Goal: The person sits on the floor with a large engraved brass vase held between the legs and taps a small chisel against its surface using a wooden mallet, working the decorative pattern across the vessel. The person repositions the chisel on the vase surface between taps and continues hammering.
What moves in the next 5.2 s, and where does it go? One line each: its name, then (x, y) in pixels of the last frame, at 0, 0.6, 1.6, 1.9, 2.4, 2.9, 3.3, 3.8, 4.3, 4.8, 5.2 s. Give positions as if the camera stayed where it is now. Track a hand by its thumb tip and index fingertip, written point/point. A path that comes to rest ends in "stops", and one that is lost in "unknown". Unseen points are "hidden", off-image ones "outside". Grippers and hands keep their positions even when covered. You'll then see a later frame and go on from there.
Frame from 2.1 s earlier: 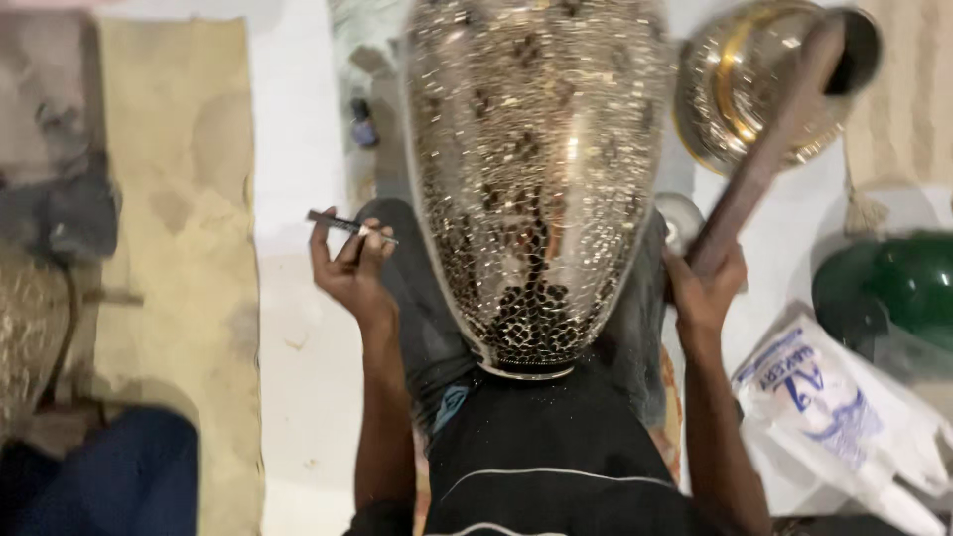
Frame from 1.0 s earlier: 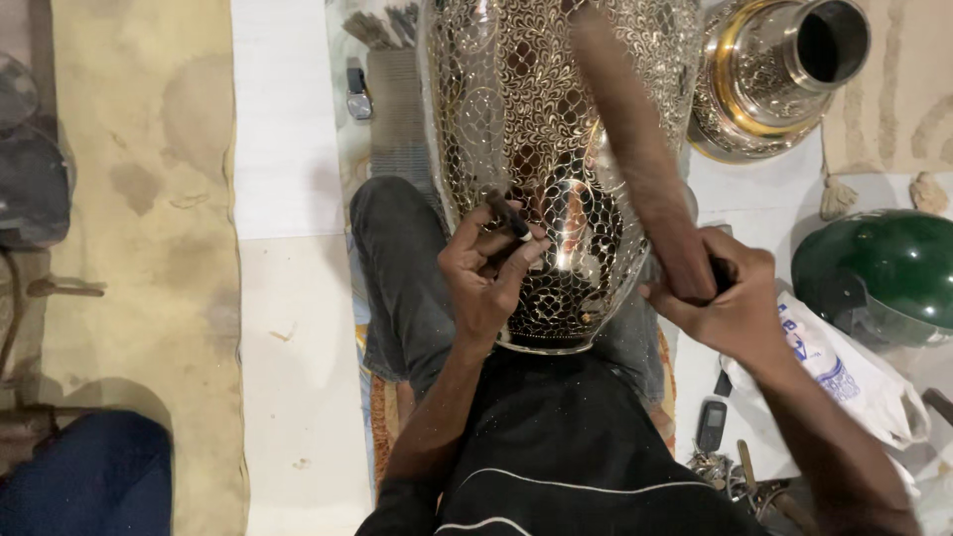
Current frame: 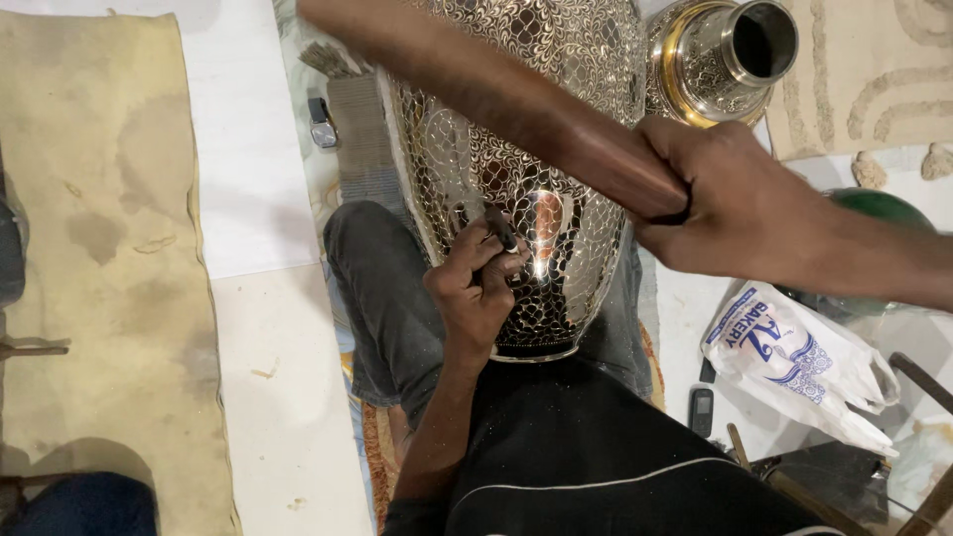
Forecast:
wooden mallet stick: (506, 101) (518, 187) (530, 189) (505, 146) (530, 192) (520, 120) (529, 176) (533, 141) (533, 182) (520, 186) (563, 130)
small metal chisel: (505, 234) (509, 236) (514, 236) (513, 230) (521, 237) (526, 236) (527, 237) (523, 234) (521, 235) (522, 236) (501, 225)
left hand: (503, 243)/(504, 217) (509, 242)/(508, 218) (515, 243)/(515, 221) (514, 243)/(514, 226) (506, 242)/(514, 218) (508, 248)/(516, 221) (507, 246)/(521, 219) (510, 243)/(516, 231) (506, 243)/(511, 211) (507, 238)/(523, 229) (489, 248)/(495, 203)
right hand: (632, 225)/(624, 170) (679, 239)/(662, 196) (687, 244)/(674, 216) (650, 235)/(654, 193) (700, 243)/(692, 214) (653, 229)/(650, 196) (684, 247)/(672, 206) (654, 237)/(643, 193) (695, 238)/(688, 205) (662, 248)/(662, 208) (601, 264)/(611, 228)

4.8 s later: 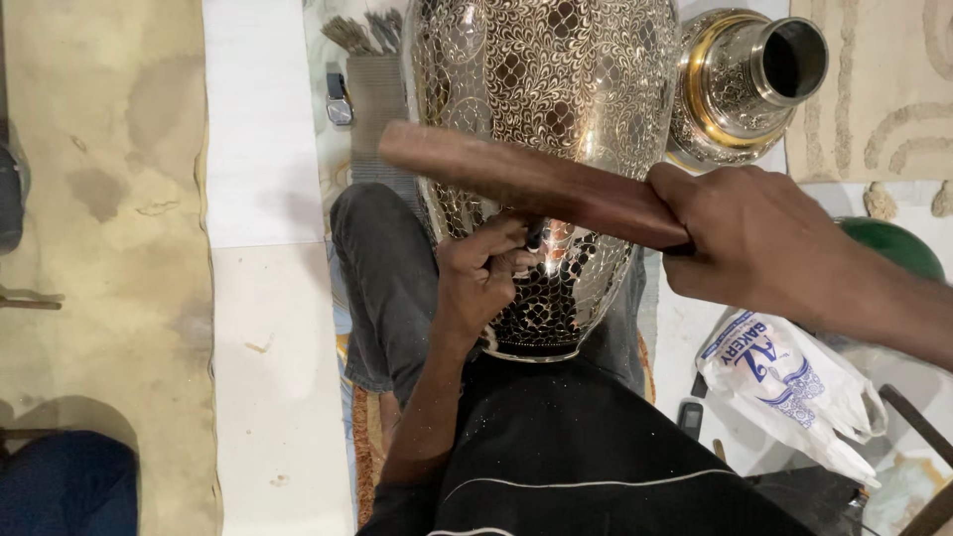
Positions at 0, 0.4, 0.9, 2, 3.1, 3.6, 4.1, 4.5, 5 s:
wooden mallet stick: (539, 185) (588, 132) (595, 117) (607, 103) (579, 138) (580, 164) (619, 131) (635, 140) (614, 189)
small metal chisel: (535, 235) (515, 223) (543, 226) (545, 223) (551, 222) (551, 222) (551, 225) (557, 228) (562, 231)
left hand: (519, 236)/(537, 228) (500, 244)/(512, 199) (503, 241)/(543, 206) (502, 240)/(545, 197) (499, 239)/(548, 195) (500, 241)/(551, 198) (503, 254)/(555, 197) (507, 250)/(560, 220) (519, 243)/(573, 211)
right hand: (678, 262)/(682, 221) (612, 271)/(625, 236) (630, 248)/(646, 215) (673, 219)/(697, 204) (685, 253)/(687, 222) (684, 272)/(685, 237) (675, 259)/(698, 231) (676, 266)/(701, 236) (701, 282)/(709, 252)

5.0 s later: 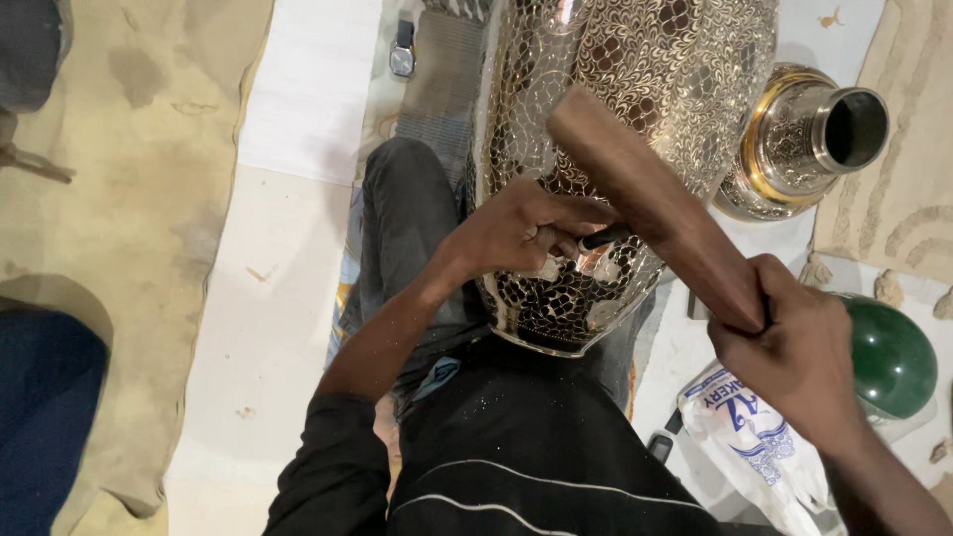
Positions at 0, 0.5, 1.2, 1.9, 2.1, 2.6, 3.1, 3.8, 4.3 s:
wooden mallet stick: (660, 211) (705, 199) (659, 198) (698, 204) (716, 162) (668, 183) (649, 195) (736, 172) (632, 200)
small metal chisel: (600, 238) (608, 236) (605, 235) (608, 233) (611, 233) (599, 200) (597, 231) stops
left hand: (554, 240)/(618, 222) (549, 239)/(622, 212) (554, 242)/(608, 218) (557, 235)/(618, 214) (556, 239)/(620, 213) (558, 222)/(605, 177) (533, 232)/(603, 212) (537, 229)/(609, 196) (546, 231)/(619, 199)
right hand: (721, 321)/(736, 295) (703, 314)/(727, 299) (707, 308)/(718, 286) (703, 306)/(720, 292) (713, 290)/(740, 279) (693, 308)/(709, 283) (652, 306)/(675, 283) (719, 280)/(744, 275) (703, 307)/(721, 282)

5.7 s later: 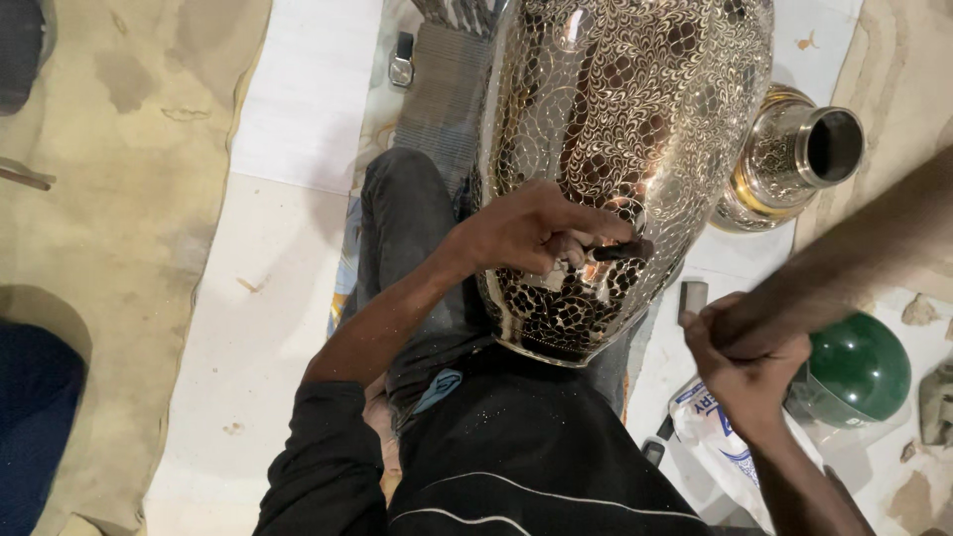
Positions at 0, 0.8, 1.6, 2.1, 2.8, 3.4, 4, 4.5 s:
wooden mallet stick: (846, 261) (778, 260) (759, 282) (821, 298) (834, 305) (830, 299) (830, 312) (791, 284)
small metal chisel: (618, 252) (629, 260) (635, 269) (639, 270) (644, 275) (643, 273) stops
left hand: (568, 261)/(644, 228) (576, 255)/(649, 241) (560, 270)/(646, 257) (567, 264)/(654, 253) (580, 256)/(655, 258) (593, 274)/(655, 257) (589, 257)/(664, 250) (580, 253)/(660, 247)
right hand: (700, 320)/(711, 319) (688, 336)/(728, 368) (665, 355)/(690, 349) (679, 352)/(717, 385) (682, 354)/(702, 356) (686, 352)/(701, 358) (678, 347)/(694, 353) (676, 356)/(698, 345)

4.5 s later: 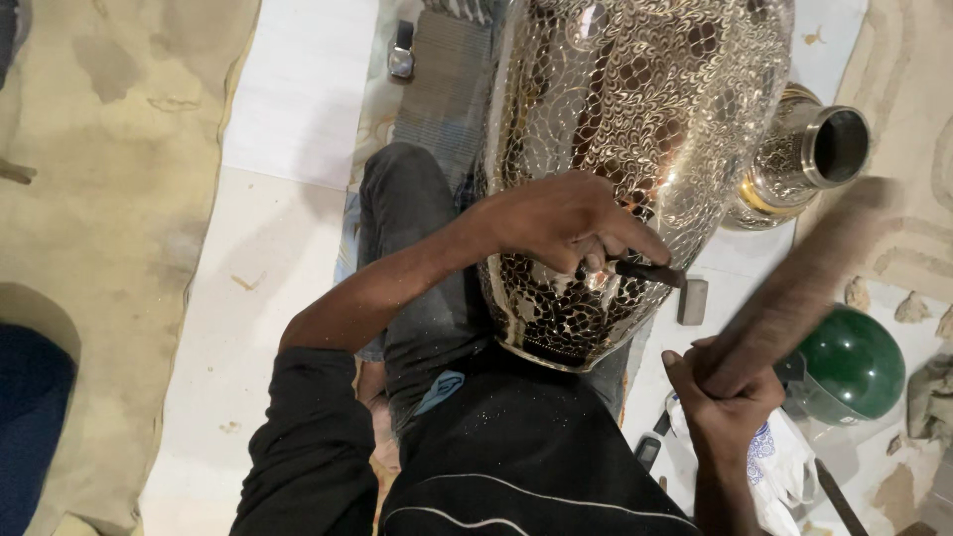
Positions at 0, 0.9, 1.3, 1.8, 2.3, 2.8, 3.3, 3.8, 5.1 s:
wooden mallet stick: (792, 290) (830, 378) (720, 288) (724, 281) (726, 277) (683, 215) (638, 227) (643, 196) (681, 176)
small metal chisel: (648, 272) (646, 272) (646, 274) (645, 260) (573, 199) (589, 251) (589, 247) (605, 245) (585, 240)
large engraved brass vase: (627, 168) (626, 169) (627, 169) (628, 171) (625, 172) (611, 182) (608, 181) (616, 179) (600, 187)
left hand: (583, 256)/(665, 253) (591, 256)/(664, 259) (596, 259)/(664, 253) (600, 239)/(662, 246) (565, 232)/(582, 177) (537, 247)/(602, 230) (543, 241)/(594, 231) (546, 251)/(615, 220) (546, 237)/(594, 217)
right hand: (676, 360)/(698, 348) (693, 351)/(737, 353) (678, 355)/(706, 356) (676, 362)/(700, 357) (642, 348)/(661, 326) (645, 325)/(672, 306) (702, 331)/(714, 298) (686, 316)/(707, 291) (677, 304)/(707, 289)

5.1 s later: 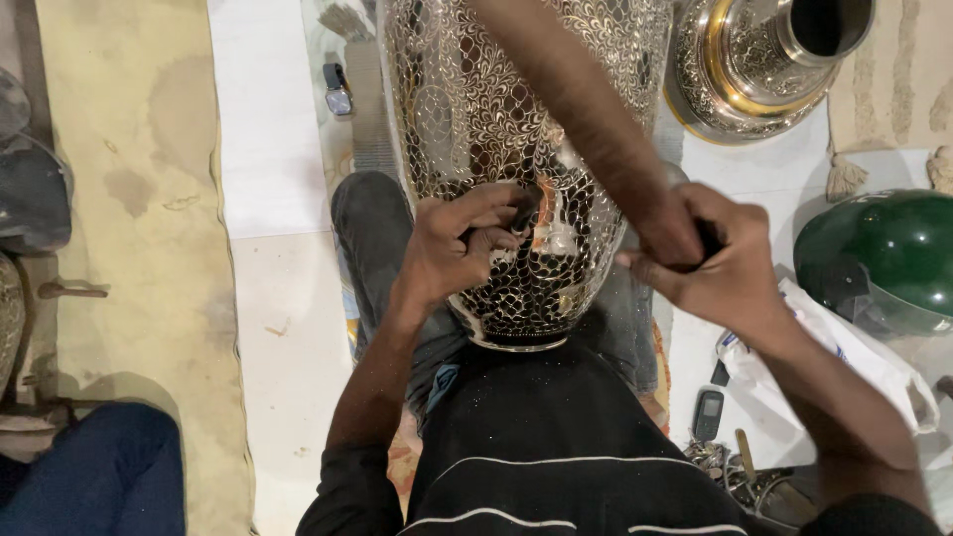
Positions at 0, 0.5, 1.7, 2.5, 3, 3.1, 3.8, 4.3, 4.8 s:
wooden mallet stick: (588, 119) (518, 144) (525, 156) (541, 164) (645, 73) (523, 80) (504, 126) (505, 157) (532, 90)
small metal chisel: (524, 213) (521, 212) (521, 213) (520, 215) (508, 199) (507, 197) (509, 199) (506, 209) (511, 198)
left hand: (489, 221)/(521, 188) (478, 234)/(513, 188) (481, 224)/(520, 197) (479, 219)/(512, 193) (490, 212)/(505, 176) (489, 210)/(506, 173) (476, 222)/(500, 179) (478, 218)/(507, 189) (472, 222)/(503, 176)
right hand: (628, 253)/(655, 229) (657, 239)/(665, 202) (653, 254)/(654, 213) (656, 263)/(659, 218) (629, 204)/(638, 171) (637, 217)/(648, 193) (649, 213)/(653, 180) (655, 228)/(652, 194) (639, 220)/(650, 192)

